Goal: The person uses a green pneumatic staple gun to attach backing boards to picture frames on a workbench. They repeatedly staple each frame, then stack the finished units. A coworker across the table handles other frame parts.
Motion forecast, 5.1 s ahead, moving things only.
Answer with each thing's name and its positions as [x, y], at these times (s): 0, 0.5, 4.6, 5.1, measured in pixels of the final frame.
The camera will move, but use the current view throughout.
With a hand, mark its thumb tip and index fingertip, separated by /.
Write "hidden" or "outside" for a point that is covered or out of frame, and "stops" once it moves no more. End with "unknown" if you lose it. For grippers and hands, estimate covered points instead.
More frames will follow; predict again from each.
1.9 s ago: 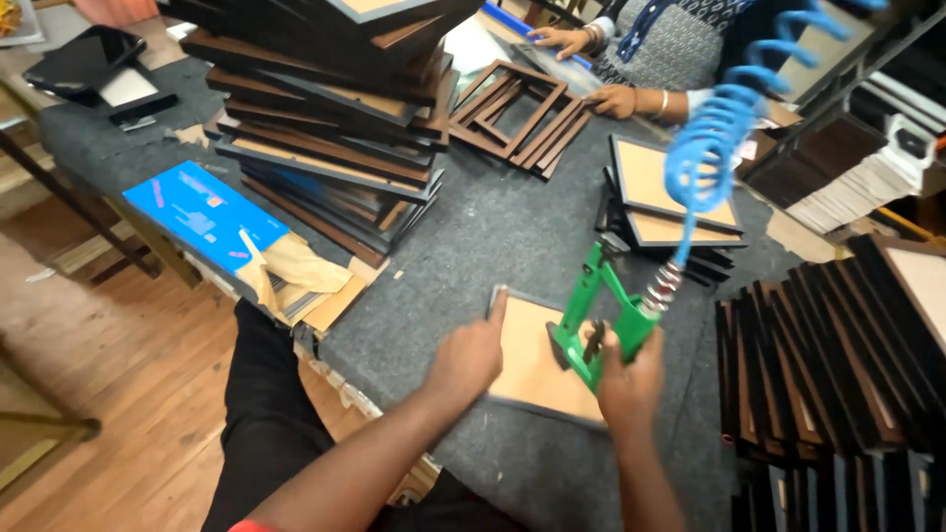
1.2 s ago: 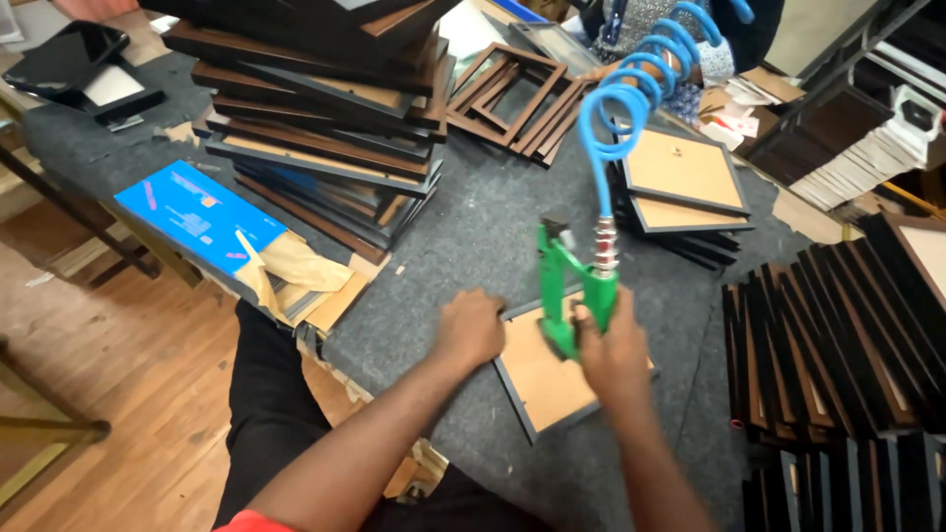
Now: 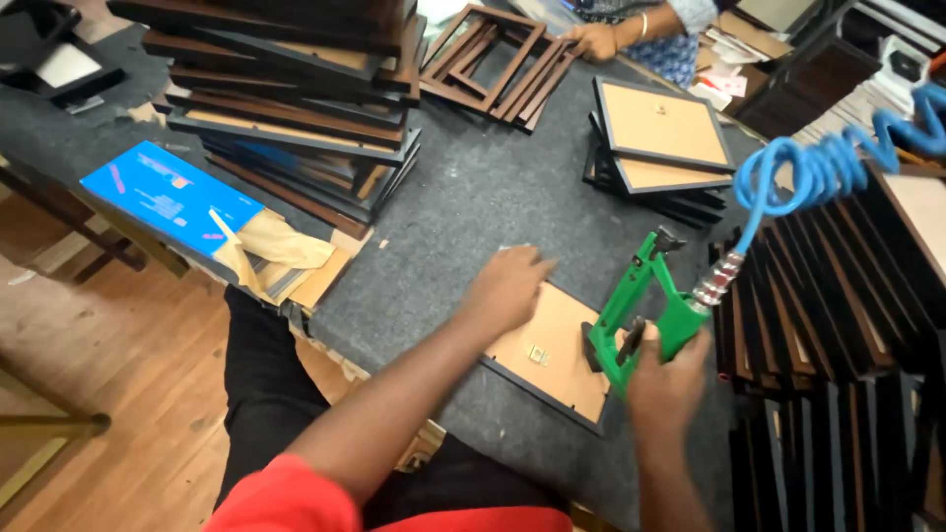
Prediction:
green pneumatic staple gun: [645, 313] [649, 304] hidden [489, 277]
picture frame with backing board: [550, 343] [558, 376] outside outside
picture frame with backing board: [662, 126] [662, 126] [499, 316] [517, 333]
left hand: [541, 291]/[555, 260] [565, 321]/[571, 317] [418, 312]/[413, 303] [421, 309]/[430, 295]

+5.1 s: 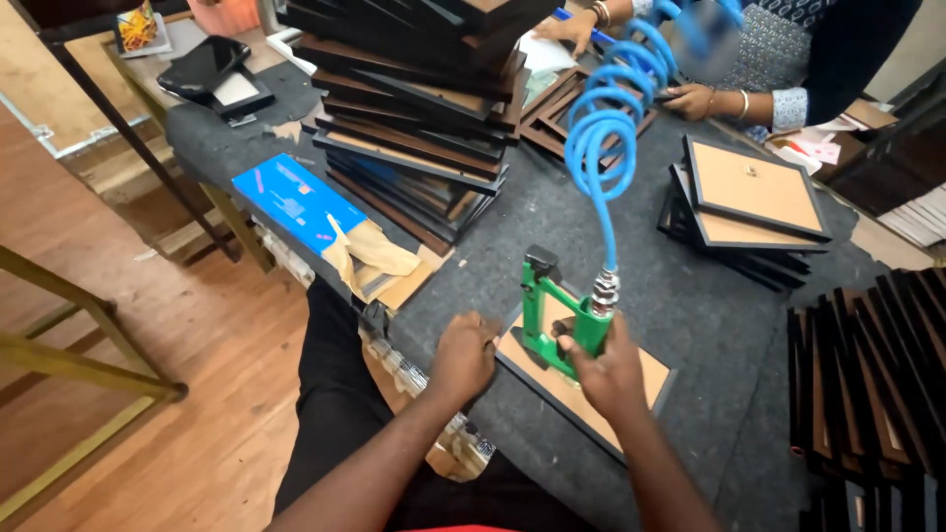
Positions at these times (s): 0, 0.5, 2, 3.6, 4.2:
green pneumatic staple gun: [562, 315] [580, 270] [659, 299] [617, 301] [707, 334]
picture frame with backing board: [588, 372] [582, 374] [605, 362] [610, 378] [594, 344]
left hand: [490, 337]/[499, 325] [527, 313]/[517, 310] [555, 364]/[559, 320] [539, 339]/[545, 333] [530, 317]/[529, 314]
right hand: [562, 340]/[579, 316] [583, 286]/[604, 262] [654, 314]/[677, 299] [619, 322]/[645, 305] [694, 363]/[715, 351]

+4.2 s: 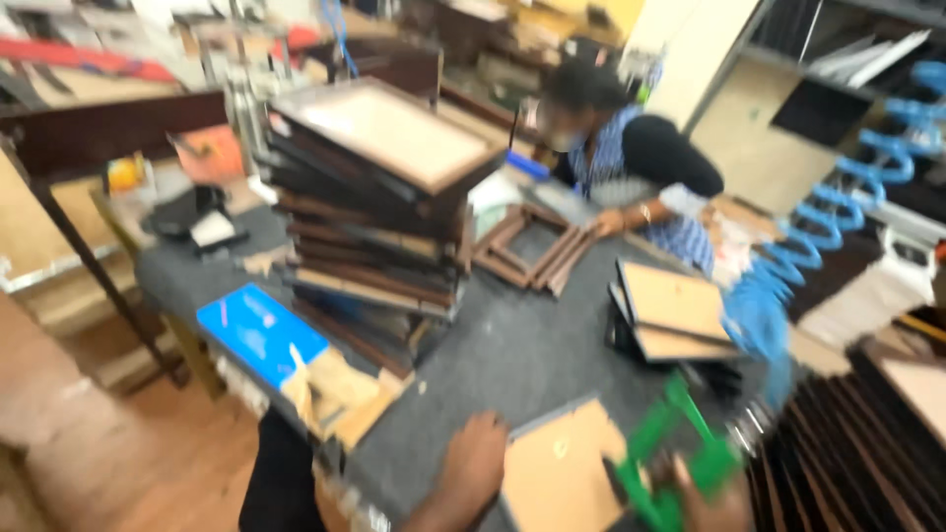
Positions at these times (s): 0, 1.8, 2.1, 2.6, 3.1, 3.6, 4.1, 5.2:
green pneumatic staple gun: [673, 455] hidden hidden hidden outside [588, 505] [586, 443] [663, 445]
picture frame with backing board: [565, 473] [471, 371] [475, 365] stops
picture frame with backing board: [677, 301] [677, 301] [690, 305] [659, 320] [575, 502] [571, 519] outside [603, 529]
left hand: [501, 444]/[501, 440] [552, 403]/[545, 375] [631, 307]/[603, 295] [588, 324]/[589, 329] [496, 487]/[494, 460] [503, 492]/[510, 479] [518, 487]/[513, 474] [537, 476]/[543, 468]

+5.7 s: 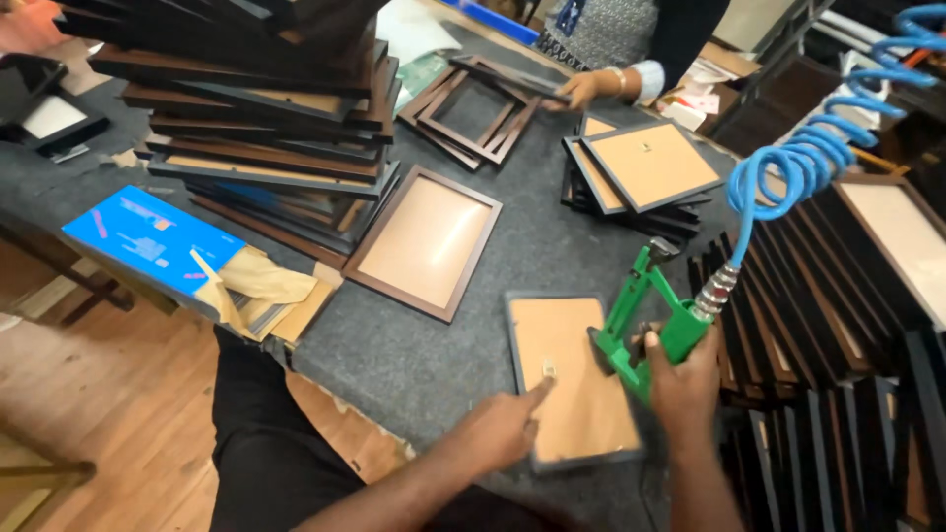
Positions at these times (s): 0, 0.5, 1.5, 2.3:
green pneumatic staple gun: [647, 322] [545, 285] [570, 345] [587, 259]
picture frame with backing board: [573, 378] [560, 378] [541, 367] [545, 361]
left hand: [522, 414]/[537, 373] [493, 309]/[493, 308] [479, 363]/[478, 321] [463, 341]/[468, 339]
right hand: [646, 338]/[669, 320] [545, 310]/[576, 288] [575, 366]/[595, 346] [585, 275]/[605, 260]

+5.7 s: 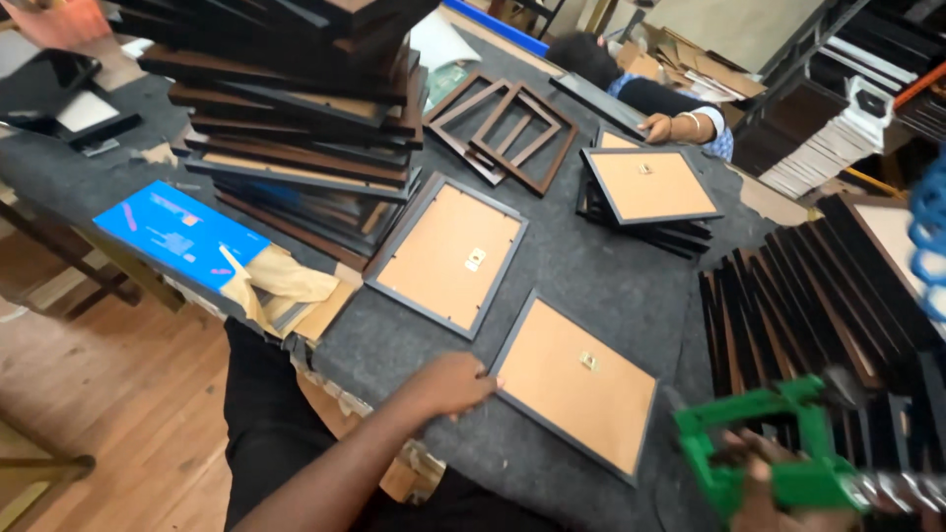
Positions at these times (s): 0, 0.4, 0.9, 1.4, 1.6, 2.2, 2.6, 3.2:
green pneumatic staple gun: hidden [603, 368] [579, 312] [607, 299] [625, 342] [639, 293] [672, 308] [589, 287]
picture frame with backing board: [576, 384] [568, 374] [577, 373] [574, 367] [574, 385] [593, 391] [600, 375] [600, 395]
left hand: [501, 380]/[477, 395] [499, 359]/[493, 345] [496, 359]/[496, 344] [506, 392]/[504, 342] [540, 408]/[539, 363] [513, 349]/[515, 341] [529, 376]/[533, 356] [527, 314]/[528, 313]

